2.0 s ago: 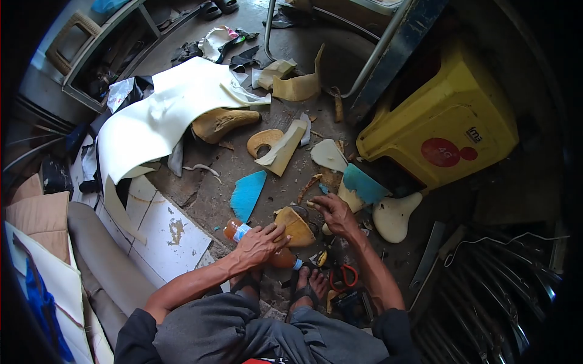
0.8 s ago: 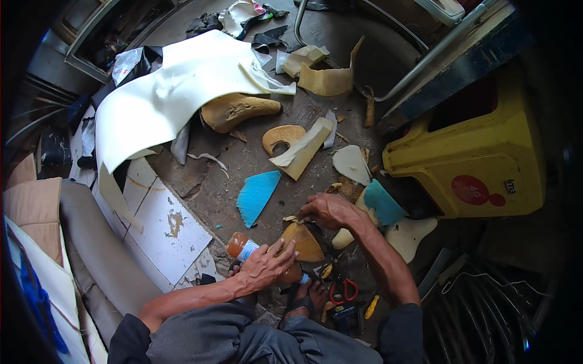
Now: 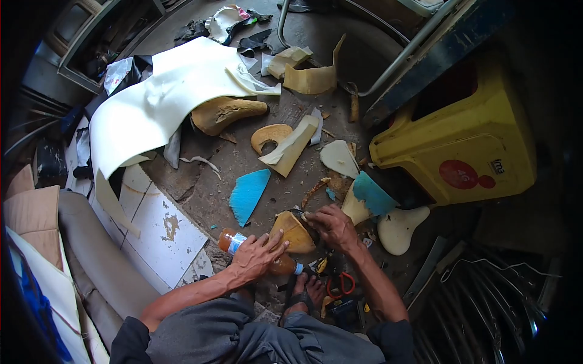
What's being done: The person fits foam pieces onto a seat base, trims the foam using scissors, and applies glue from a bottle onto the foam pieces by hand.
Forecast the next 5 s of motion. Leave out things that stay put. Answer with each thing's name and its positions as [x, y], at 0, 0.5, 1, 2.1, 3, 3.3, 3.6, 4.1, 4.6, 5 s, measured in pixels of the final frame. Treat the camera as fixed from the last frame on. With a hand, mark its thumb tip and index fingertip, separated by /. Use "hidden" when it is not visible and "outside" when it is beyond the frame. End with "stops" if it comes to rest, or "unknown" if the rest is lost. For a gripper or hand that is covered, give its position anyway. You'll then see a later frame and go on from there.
small foam scrap glue applicator: [304, 217] [312, 229] [318, 258] [291, 209] [316, 255] [306, 266] [305, 220] [319, 244] [310, 232] [324, 244]
left hand: [272, 257]/[286, 242] [268, 261]/[287, 242] [266, 265]/[287, 243] [268, 262]/[287, 244] [265, 265]/[287, 243] stops
right hand: [316, 223]/[311, 214] [327, 237]/[318, 229] [323, 264]/[322, 257] [301, 209]/[296, 204] [321, 259]/[320, 254] [310, 265]/[306, 263] [315, 228]/[311, 220] [327, 256]/[323, 248] [321, 246]/[314, 235] [326, 253]/[325, 247]

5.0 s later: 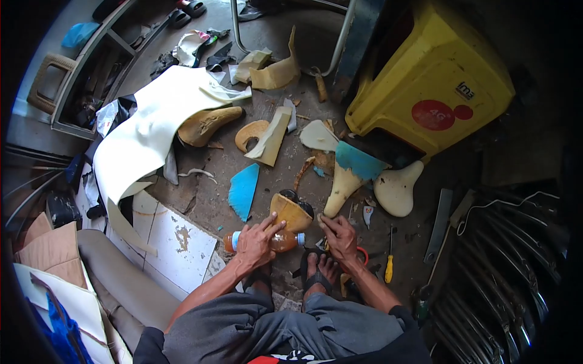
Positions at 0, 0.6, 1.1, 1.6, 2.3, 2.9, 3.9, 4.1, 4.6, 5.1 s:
plastic bottle of amber glue: [264, 241] [264, 240] [264, 241] [264, 243] [263, 243] [264, 243] [259, 234] [254, 233] [176, 192] [165, 187]
small foam scrap glue applicator: [320, 217] [307, 243] [297, 247] [278, 181] [275, 191] [293, 203] [294, 219] [283, 220] [259, 179] [256, 173]
left hand: [269, 253]/[283, 226] [266, 254]/[282, 227] [270, 252]/[283, 224] [272, 253]/[285, 225] [272, 252]/[284, 225] [272, 253]/[284, 224] [266, 239]/[258, 218] [261, 237]/[253, 219] [183, 187]/[174, 188] [171, 182]/[161, 182]
right hand: [323, 226]/[322, 220] [309, 244]/[309, 240] [304, 247]/[299, 245] [282, 179]/[280, 177] [278, 188]/[279, 187] [306, 207]/[298, 203] [298, 221]/[298, 217] [286, 222]/[287, 217] [261, 180]/[263, 178] [257, 174]/[261, 170]

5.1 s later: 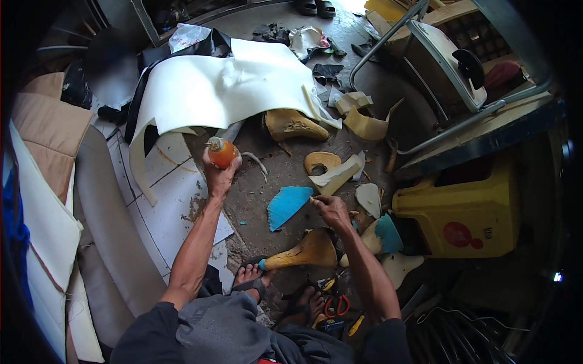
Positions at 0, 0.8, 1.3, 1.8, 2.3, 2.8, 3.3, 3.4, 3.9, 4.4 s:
plastic bottle of amber glue: [222, 154] [224, 155] [224, 155] [224, 155] [223, 150] [263, 179] [247, 153] [248, 145] [262, 144] [263, 145]
small foam scrap glue applicator: [312, 198] [289, 172] [282, 198] [275, 222] [295, 190] [291, 164] [299, 163] [304, 163] [286, 156] hidden
left hand: [239, 156]/[223, 147] [272, 201]/[277, 181] [272, 205]/[276, 180] [270, 204]/[274, 181] [234, 151]/[213, 139] [264, 180]/[256, 175] [262, 161]/[248, 155] [264, 147]/[249, 135] [275, 147]/[264, 133] [277, 148]/[266, 135]
right hand: [315, 200]/[316, 198] [294, 178]/[291, 172] [282, 215]/[278, 212] [282, 226]/[277, 222] [299, 195]/[299, 189] [295, 169]/[296, 161] [300, 169]/[295, 168] [308, 165]/[306, 164] [288, 161]/[288, 157] [272, 204]/[267, 200]

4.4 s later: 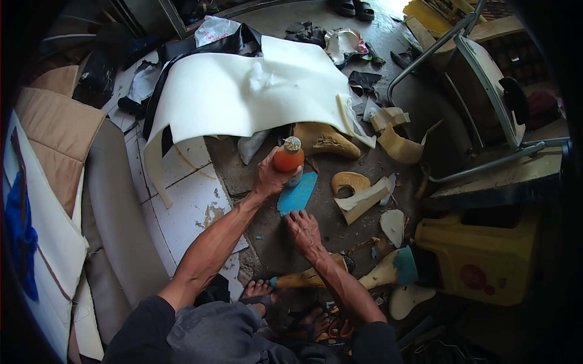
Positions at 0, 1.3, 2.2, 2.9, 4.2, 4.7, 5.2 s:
plastic bottle of amber glue: [289, 161] [289, 158] [289, 160] [285, 161] [304, 162] [309, 174] [308, 175]
small foam scrap glue applicator: hidden [292, 169] hidden hidden [336, 196] [335, 194] hidden
flat blue foam piece: [296, 196] [296, 196] [291, 202] [298, 201] [306, 204] stops
left hand: [303, 168]/[292, 152] [301, 169]/[291, 150] [302, 169]/[291, 153] [299, 168]/[286, 153] [317, 172]/[303, 151] [321, 184]/[308, 167] [319, 185]/[307, 168]
right hand: [292, 223]/[287, 218] [303, 177]/[299, 170] [308, 185]/[307, 181] [311, 206]/[311, 203] [340, 194]/[339, 192] [335, 194]/[337, 193] [330, 201]/[329, 193]

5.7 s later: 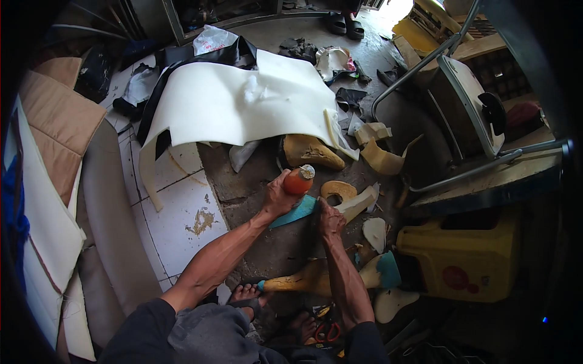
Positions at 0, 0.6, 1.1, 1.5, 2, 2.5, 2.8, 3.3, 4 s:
plastic bottle of amber glue: [297, 182] [288, 172] [299, 182] [298, 184] [297, 180] [291, 169] [284, 167] [300, 188] [301, 186]
flat blue foam piece: [295, 211] [298, 215] [293, 218] [294, 220] [289, 221] [285, 219] [280, 221] [285, 225] [286, 229]
left hand: [308, 193]/[296, 177] [302, 179]/[288, 165] [307, 191]/[297, 175] [308, 194]/[298, 177] [305, 190]/[294, 174] [302, 178]/[289, 157] [299, 176]/[289, 157] [306, 199]/[301, 181] [308, 196]/[300, 178]
right hand: [323, 208]/[322, 200] [315, 208]/[307, 203] [306, 212]/[302, 206] [318, 213]/[315, 211] [303, 196]/[303, 187] [279, 227]/[277, 223] [279, 234]/[273, 229] [285, 240]/[278, 235] [290, 249]/[282, 246]

